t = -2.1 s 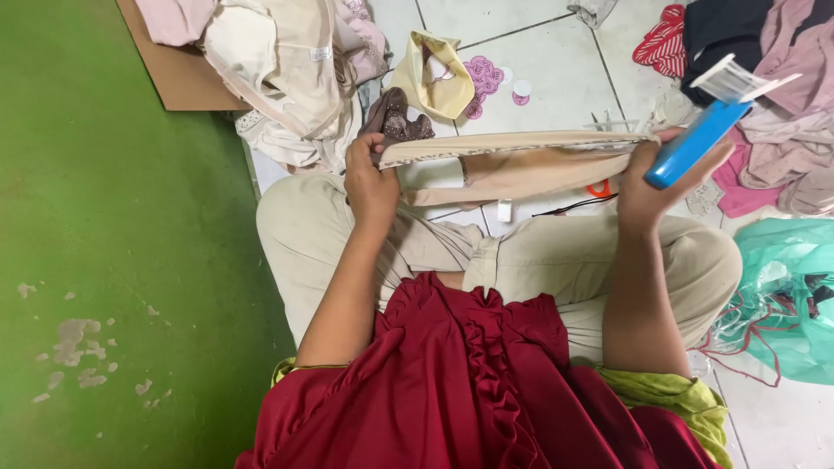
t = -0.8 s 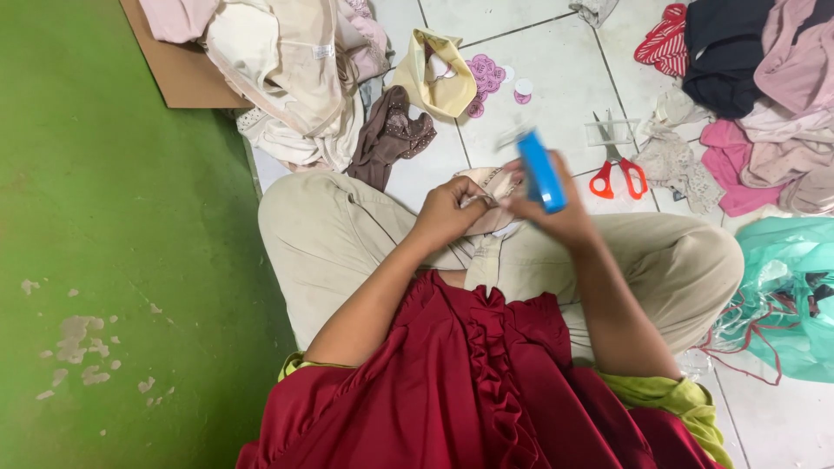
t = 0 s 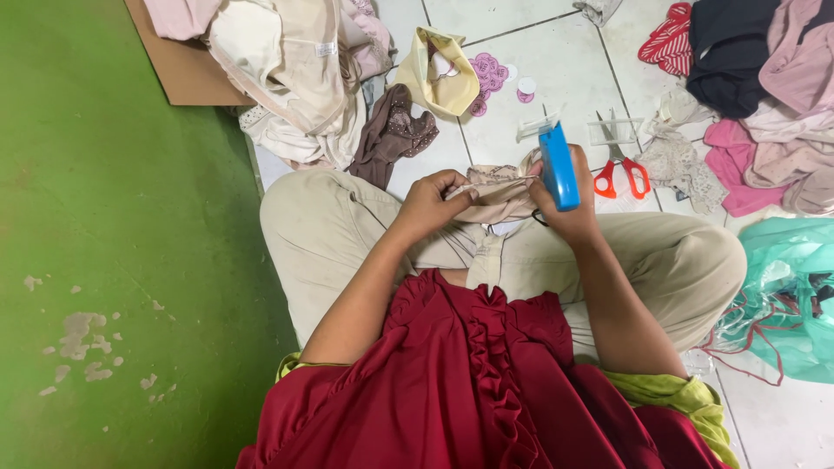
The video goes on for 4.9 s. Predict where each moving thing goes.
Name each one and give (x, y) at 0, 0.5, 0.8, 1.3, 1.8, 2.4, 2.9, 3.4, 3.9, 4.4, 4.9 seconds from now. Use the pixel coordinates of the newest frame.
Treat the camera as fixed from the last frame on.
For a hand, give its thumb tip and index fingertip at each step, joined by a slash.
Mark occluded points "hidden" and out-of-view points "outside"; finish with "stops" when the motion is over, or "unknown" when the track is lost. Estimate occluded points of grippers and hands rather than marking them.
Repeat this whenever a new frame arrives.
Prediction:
blue tagging gun: (559, 167) (523, 182) (493, 217) (483, 212) (487, 212) (490, 215) (528, 200) (520, 189) (518, 182) (526, 179) (531, 179)
beige underwear: (498, 195) (487, 192) (500, 186) (497, 183) (502, 183) (510, 176) (519, 167) (526, 155) (525, 145) (524, 151) (518, 157)
left hand: (471, 199)/(469, 195) (460, 182)/(460, 174) (449, 172)/(450, 163) (445, 169)/(447, 158) (458, 170)/(459, 163) (466, 176)/(470, 167) (470, 154)/(485, 133) (507, 116)/(513, 99) (504, 77)/(503, 60) (506, 75)/(505, 77) (520, 104)/(525, 100)
right hand: (530, 181)/(547, 153) (514, 198)/(524, 172) (475, 231)/(484, 200) (466, 225)/(479, 199) (468, 217)/(482, 192) (475, 215)/(492, 188) (509, 189)/(539, 169) (505, 199)/(532, 164) (499, 184)/(529, 158) (506, 180)/(537, 159) (511, 175)/(539, 159)

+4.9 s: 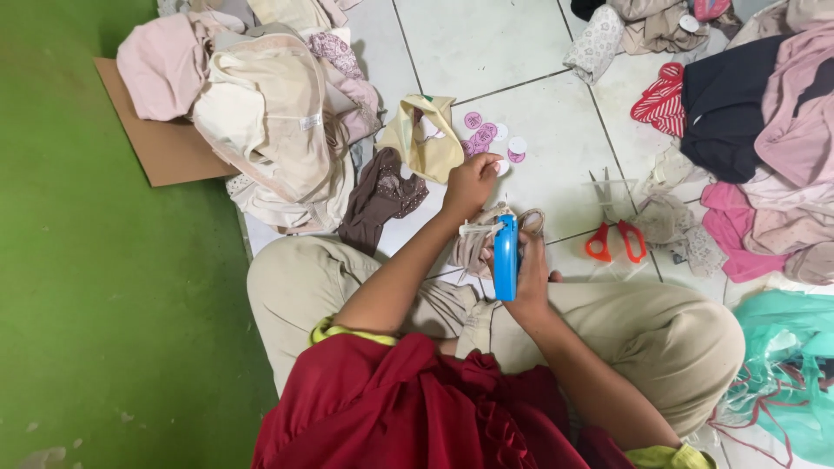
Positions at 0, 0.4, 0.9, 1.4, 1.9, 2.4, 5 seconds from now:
blue tagging gun: (506, 257) (489, 288) (478, 286) (476, 286) (492, 281) (492, 282) (737, 181)
beige underwear: (493, 234) (475, 296) (476, 292) (470, 295) (467, 302) (466, 306) (738, 149)
round pink and white tag: (502, 167) (458, 208) (452, 224) (454, 225) hidden hidden hidden
left hand: (497, 169)/(502, 163) (442, 217)/(447, 204) (444, 237)/(442, 225) (444, 239)/(441, 233) (468, 274)/(462, 236) (455, 257)/(461, 247) (414, 225)/(417, 208)
right hand: (486, 253)/(513, 236) (466, 282)/(491, 265) (463, 287)/(476, 261) (458, 287)/(472, 262) (462, 284)/(471, 272) (463, 284)/(476, 279) (744, 147)/(771, 135)

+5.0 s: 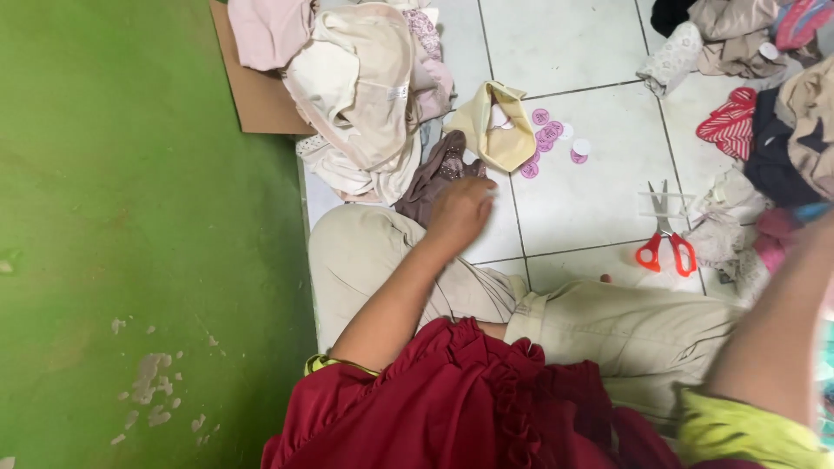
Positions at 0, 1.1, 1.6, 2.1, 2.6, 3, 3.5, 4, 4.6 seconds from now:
blue tagging gun: (808, 212) (671, 205) (565, 214) (590, 203) (697, 218) (668, 219) (611, 226) (587, 226) (733, 213)
cream underwear with peach trim: (352, 81) (375, 145) (537, 327) (548, 326) (558, 208) (550, 225) (540, 225) (526, 235) (576, 235)
left hand: (487, 202)/(493, 186) (310, 131)/(339, 123) (649, 336)/(606, 314) (683, 389)/(651, 358) (497, 251)/(492, 254) (496, 270)/(506, 250) (496, 247)/(493, 242) (519, 272)/(529, 254) (493, 239)/(492, 239)
right hand: (821, 178)/outside (630, 216)/(644, 201) (582, 237)/(596, 222) (592, 234)/(598, 212) (659, 213)/(680, 212) (633, 215)/(652, 216) (576, 226)/(588, 225) (564, 225)/(564, 220) (685, 204)/(710, 197)

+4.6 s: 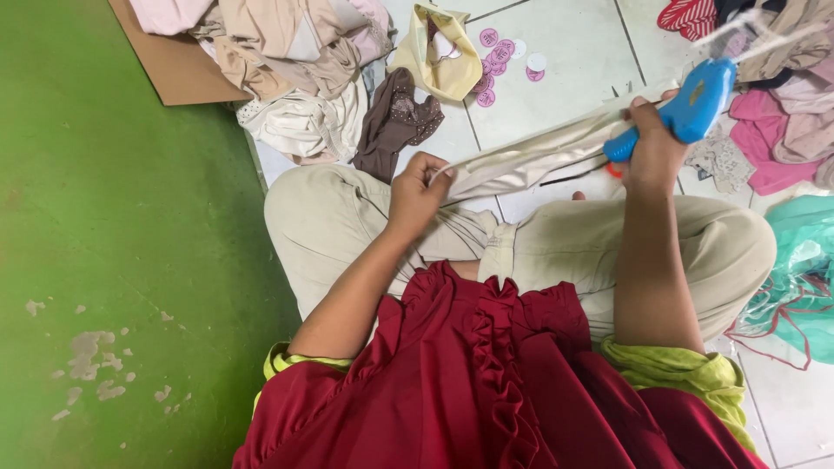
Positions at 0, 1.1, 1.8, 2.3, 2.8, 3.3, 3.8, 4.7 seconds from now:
blue tagging gun: (688, 107) (552, 159) (496, 198) (495, 198) (492, 198) (486, 205) (494, 208) (567, 169)
cream underwear with peach trim: (534, 156) (479, 167) (506, 161) (506, 161) (508, 158) (484, 160) (491, 158) (577, 122)
left hand: (450, 173)/(448, 172) (434, 160)/(441, 159) (447, 166)/(446, 160) (445, 164)/(445, 156) (449, 162)/(450, 157) (455, 176)/(452, 146) (459, 178)/(473, 169) (550, 67)/(548, 57)
right hand: (640, 105)/(664, 94) (523, 190)/(526, 163) (491, 221)/(488, 187) (487, 219)/(484, 186) (482, 214)/(484, 182) (477, 191)/(485, 164) (481, 193)/(484, 164) (574, 136)/(589, 114)

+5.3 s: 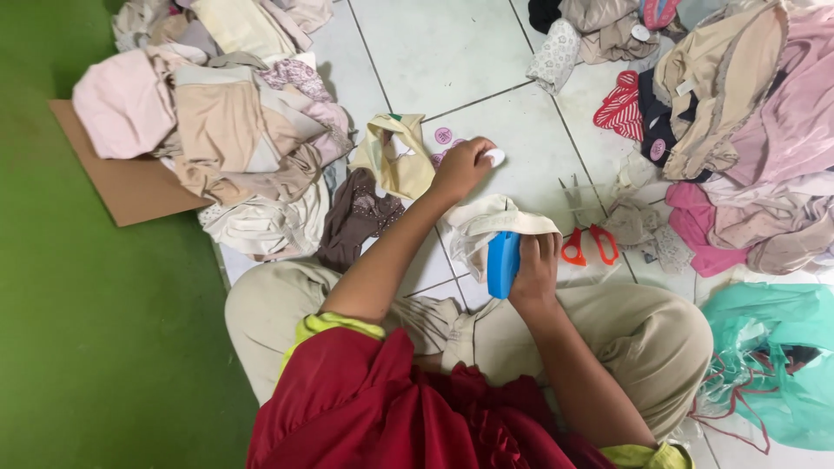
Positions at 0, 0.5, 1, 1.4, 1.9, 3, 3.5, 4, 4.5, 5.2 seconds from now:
blue tagging gun: (503, 263) (450, 301) (447, 296) (449, 292) (450, 288) (454, 280) (469, 275) (488, 271) (503, 260) (498, 270)
cream underwear with peach trim: (495, 224) (446, 264) (446, 258) (448, 254) (451, 250) (430, 259) (427, 254) (445, 233) (450, 235) (409, 239)
round pink and white tag: (494, 158) (427, 247) (418, 259) (414, 258) (415, 259) hidden hidden hidden hidden hidden
left hand: (490, 161)/(492, 155) (421, 245)/(420, 235) (408, 257)/(412, 244) (405, 255)/(409, 243) (405, 256)/(411, 244) (421, 259)/(422, 236) (395, 254)/(401, 212) (402, 242)/(405, 240) (393, 239)/(395, 238) (330, 209)/(342, 210)
right hand: (504, 247)/(517, 221) (444, 290)/(446, 257) (442, 292)/(443, 263) (442, 290)/(445, 258) (443, 289)/(446, 256) (430, 297)/(438, 279) (440, 289)/(448, 269) (457, 280)/(461, 263) (475, 264)/(477, 249) (482, 304)/(497, 274)

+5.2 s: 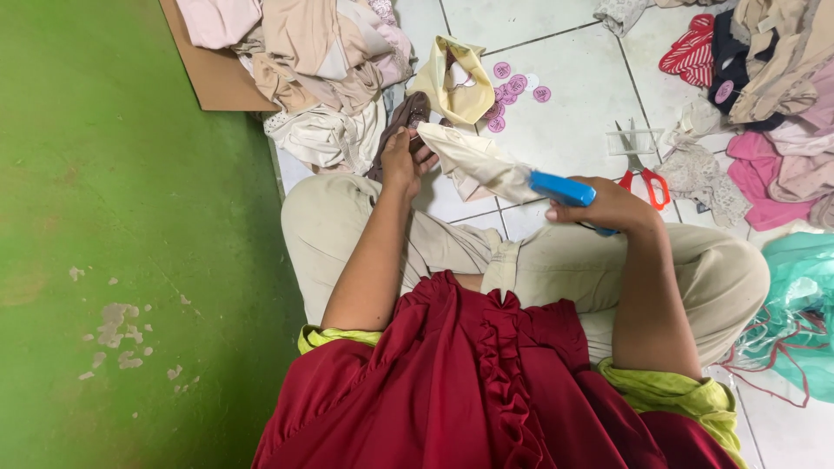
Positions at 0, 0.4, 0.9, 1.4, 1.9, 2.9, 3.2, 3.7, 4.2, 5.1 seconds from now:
blue tagging gun: (563, 190) (582, 180) (563, 190) (563, 166) (540, 177) (648, 125) (681, 109) (589, 149) (538, 183) (581, 159)
cream underwear with peach trim: (476, 160) (487, 164) (493, 169) (485, 170) (468, 178) hidden hidden hidden hidden hidden
brown dotted underwear: (407, 120) (407, 120) (407, 120) (407, 120) (407, 120) (407, 120) (389, 113) (362, 109) (475, 171) (508, 159)
left hand: (401, 130)/(411, 134) (435, 138)/(435, 140) (478, 167)/(474, 163) (473, 153)/(467, 138) (469, 164)/(487, 151) (405, 136)/(403, 123) (387, 127)/(377, 109) (355, 94)/(362, 98) (445, 118)/(462, 115) (490, 195)/(488, 187)
right hand: (545, 217)/(559, 200) (564, 207)/(565, 189) (552, 217)/(551, 203) (521, 190)/(544, 154) (494, 198)/(523, 165) (690, 119)/(690, 112) (642, 128)/(671, 94) (557, 164)/(574, 152) (498, 214)/(510, 187) (548, 188)/(565, 166)

